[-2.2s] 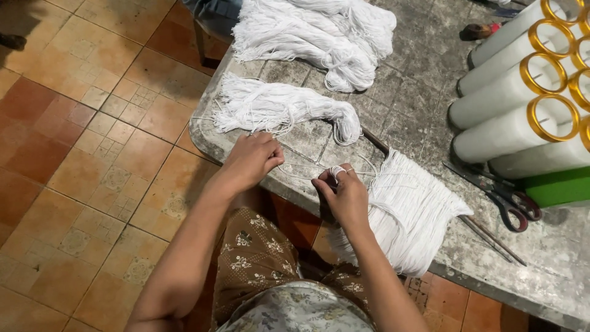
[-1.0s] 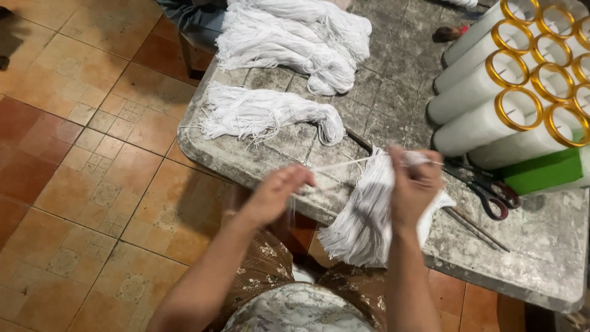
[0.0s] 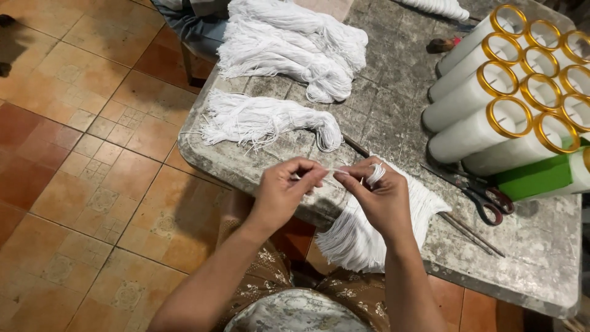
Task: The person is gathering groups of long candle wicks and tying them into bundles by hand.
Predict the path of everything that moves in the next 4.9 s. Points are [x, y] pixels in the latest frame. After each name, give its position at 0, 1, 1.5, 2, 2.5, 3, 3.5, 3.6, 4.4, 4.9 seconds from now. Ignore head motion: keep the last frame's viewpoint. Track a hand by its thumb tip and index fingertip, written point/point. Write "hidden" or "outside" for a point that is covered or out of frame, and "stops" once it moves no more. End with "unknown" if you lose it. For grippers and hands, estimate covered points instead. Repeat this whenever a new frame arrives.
small group of white wicks: [331, 172] [341, 216] [365, 189] [355, 185] [344, 186] [347, 191] [342, 195] [345, 195] [352, 193] hidden
looped bunch of tied white wicks: [375, 174] [395, 192] [394, 189] [380, 186] [372, 188] [381, 188] [366, 192] [364, 197] [373, 190] [391, 152]
left hand: [326, 175]/[325, 173] [360, 202]/[364, 196] [364, 197]/[358, 188] [352, 185]/[352, 183] [335, 171]/[338, 178] [343, 189]/[343, 196] [338, 191]/[334, 186] [346, 185]/[343, 183] [357, 205]/[342, 177] [315, 140]/[315, 136]
right hand: [332, 179]/[336, 167] [361, 201]/[364, 193] [357, 181]/[361, 180] [361, 182]/[356, 187] [364, 180]/[351, 189] [362, 181]/[351, 182] [345, 196]/[341, 206] [349, 197]/[346, 210] [403, 177]/[367, 159] [366, 150]/[366, 144]

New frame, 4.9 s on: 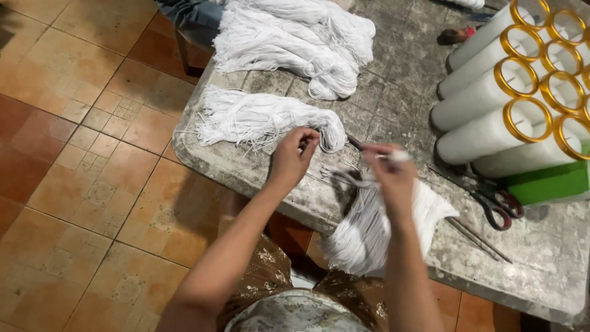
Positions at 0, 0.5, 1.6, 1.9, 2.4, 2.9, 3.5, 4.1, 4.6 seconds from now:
small group of white wicks: hidden [321, 136] [351, 181] [334, 194] [326, 184] [325, 180] [304, 189] [348, 169] [325, 190]
looped bunch of tied white wicks: [398, 158] [342, 140] [448, 173] [369, 181] [370, 185] [382, 184] [324, 182] [456, 184] [362, 183]
left hand: [316, 142]/[316, 137] [313, 135]/[318, 131] [293, 170]/[296, 163] [326, 213]/[315, 206] [297, 180]/[297, 176] [291, 172]/[286, 165] [299, 195]/[293, 192] [280, 172]/[290, 174] [326, 195]/[322, 191]
right hand: [371, 155]/[371, 148] [323, 142]/[330, 141] [414, 173]/[422, 170] [339, 192]/[350, 190] [354, 201]/[358, 200] [358, 209]/[366, 200] [307, 200]/[308, 184] [409, 161]/[421, 172] [326, 198]/[329, 191]

